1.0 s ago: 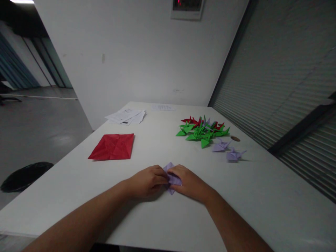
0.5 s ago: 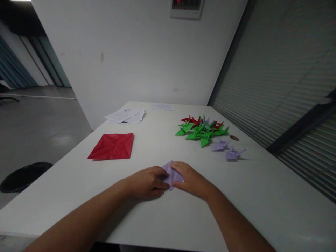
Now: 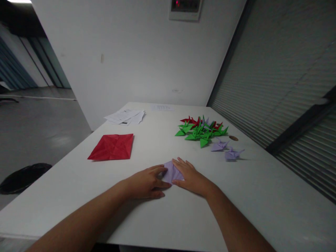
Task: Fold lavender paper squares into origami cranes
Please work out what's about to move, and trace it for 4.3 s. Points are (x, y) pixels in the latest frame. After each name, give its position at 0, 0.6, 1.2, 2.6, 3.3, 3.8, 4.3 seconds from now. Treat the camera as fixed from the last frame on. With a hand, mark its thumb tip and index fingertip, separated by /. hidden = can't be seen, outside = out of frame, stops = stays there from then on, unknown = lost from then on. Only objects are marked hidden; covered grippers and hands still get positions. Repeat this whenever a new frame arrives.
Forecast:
left hand: (162, 197)/(172, 186) (161, 196)/(170, 184) (160, 193)/(169, 178) (159, 195)/(169, 185) (159, 195)/(169, 185) (160, 195)/(169, 186) (161, 197)/(171, 187)
right hand: (174, 183)/(171, 162) (177, 185)/(174, 162) (185, 176)/(174, 165) (179, 173)/(174, 166) (179, 174)/(179, 177) (176, 172)/(179, 174) (176, 172)/(181, 171)

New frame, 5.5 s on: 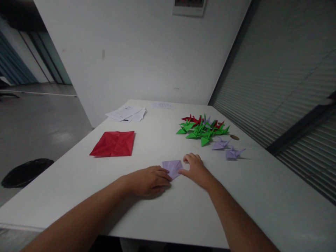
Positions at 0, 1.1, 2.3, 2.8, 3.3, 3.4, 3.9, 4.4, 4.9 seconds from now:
left hand: (163, 191)/(173, 189) (163, 188)/(169, 172) (165, 193)/(172, 176) unknown
right hand: (180, 170)/(183, 163) (177, 169)/(174, 160) (178, 170)/(175, 161) (176, 172)/(171, 168) (179, 171)/(171, 166) (179, 172)/(170, 168) (181, 176)/(169, 168) (183, 180)/(169, 168) (186, 181)/(170, 172)

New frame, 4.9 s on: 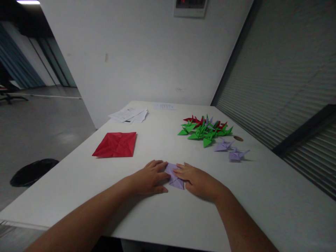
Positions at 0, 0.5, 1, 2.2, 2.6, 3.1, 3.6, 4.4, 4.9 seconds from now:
partly folded lavender paper: (175, 176) (175, 177) (175, 176) (172, 164) (171, 162) (172, 162) (173, 161) (172, 163) (169, 165)
left hand: (166, 193)/(171, 177) (166, 193)/(171, 178) (166, 193)/(172, 179) (161, 169)/(164, 168) (161, 168)/(164, 167) (164, 166)/(162, 167) (166, 173)/(164, 167) (166, 168)/(165, 165) (165, 171)/(160, 163)
right hand: (187, 183)/(171, 173) (190, 182)/(177, 178) (182, 171)/(178, 172) (179, 169)/(177, 170) (180, 162)/(180, 162) (179, 163)/(180, 162) (175, 164)/(176, 163) (172, 169)/(171, 166) (172, 171)/(171, 168)

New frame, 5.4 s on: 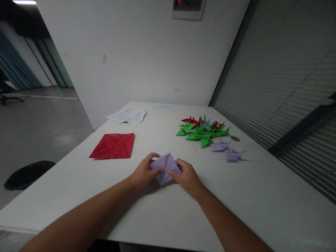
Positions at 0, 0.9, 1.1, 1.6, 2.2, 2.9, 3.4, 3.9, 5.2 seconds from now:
partly folded lavender paper: (165, 169) (170, 175) (170, 176) (169, 177) (167, 177) (166, 177) (167, 175) (167, 174) (168, 172)
left hand: (164, 169)/(160, 159) (162, 181)/(170, 181) (163, 187)/(169, 186) (162, 187)/(168, 186) (161, 188)/(166, 186) (158, 191)/(163, 193) (158, 193)/(165, 198) (157, 189)/(171, 194) (161, 186)/(166, 174)
right hand: (169, 171)/(172, 170) (174, 177)/(170, 167) (181, 179)/(171, 174) (176, 180)/(172, 180) (170, 173)/(172, 176) (169, 172)/(174, 175) (171, 170)/(177, 168) (172, 168)/(176, 162) (175, 167)/(175, 159)

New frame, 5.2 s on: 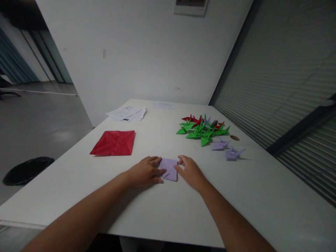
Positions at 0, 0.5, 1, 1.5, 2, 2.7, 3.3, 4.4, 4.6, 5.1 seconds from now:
left hand: (162, 183)/(167, 171) (161, 182)/(167, 172) (160, 182)/(167, 172) (160, 182)/(167, 172) (160, 180)/(167, 171) (159, 180)/(167, 172) (160, 180)/(167, 172) (160, 180)/(167, 174) (160, 180)/(168, 174) (160, 175)/(165, 169)
right hand: (176, 165)/(176, 157) (175, 168)/(171, 161) (175, 168)/(167, 165) (174, 172)/(165, 168) (175, 174)/(165, 170) (178, 176)/(169, 175) (179, 175)/(169, 168) (173, 173)/(167, 161) (176, 167)/(172, 158) (176, 164)/(174, 158)

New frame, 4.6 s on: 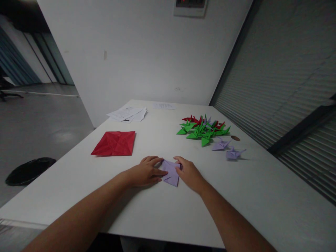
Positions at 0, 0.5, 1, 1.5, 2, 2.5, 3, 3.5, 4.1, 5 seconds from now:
partly folded lavender paper: (171, 173) (171, 171) (172, 178) (168, 161) (168, 157) (165, 160) stops
left hand: (160, 180)/(168, 174) (160, 175)/(166, 169) (163, 171)/(162, 170) (158, 161)/(156, 160) (161, 163)/(156, 154) (164, 170)/(163, 160) (166, 167)/(164, 160) (166, 168)/(162, 151) (162, 162)/(157, 159) (162, 158)/(154, 156)
right hand: (176, 167)/(172, 158) (176, 164)/(174, 158) (174, 168)/(171, 164) (174, 167)/(175, 163) (177, 166)/(171, 166) (179, 166)/(171, 165) (171, 163)/(176, 158) (169, 163)/(171, 159) (171, 162)/(173, 160) (171, 161)/(175, 161)

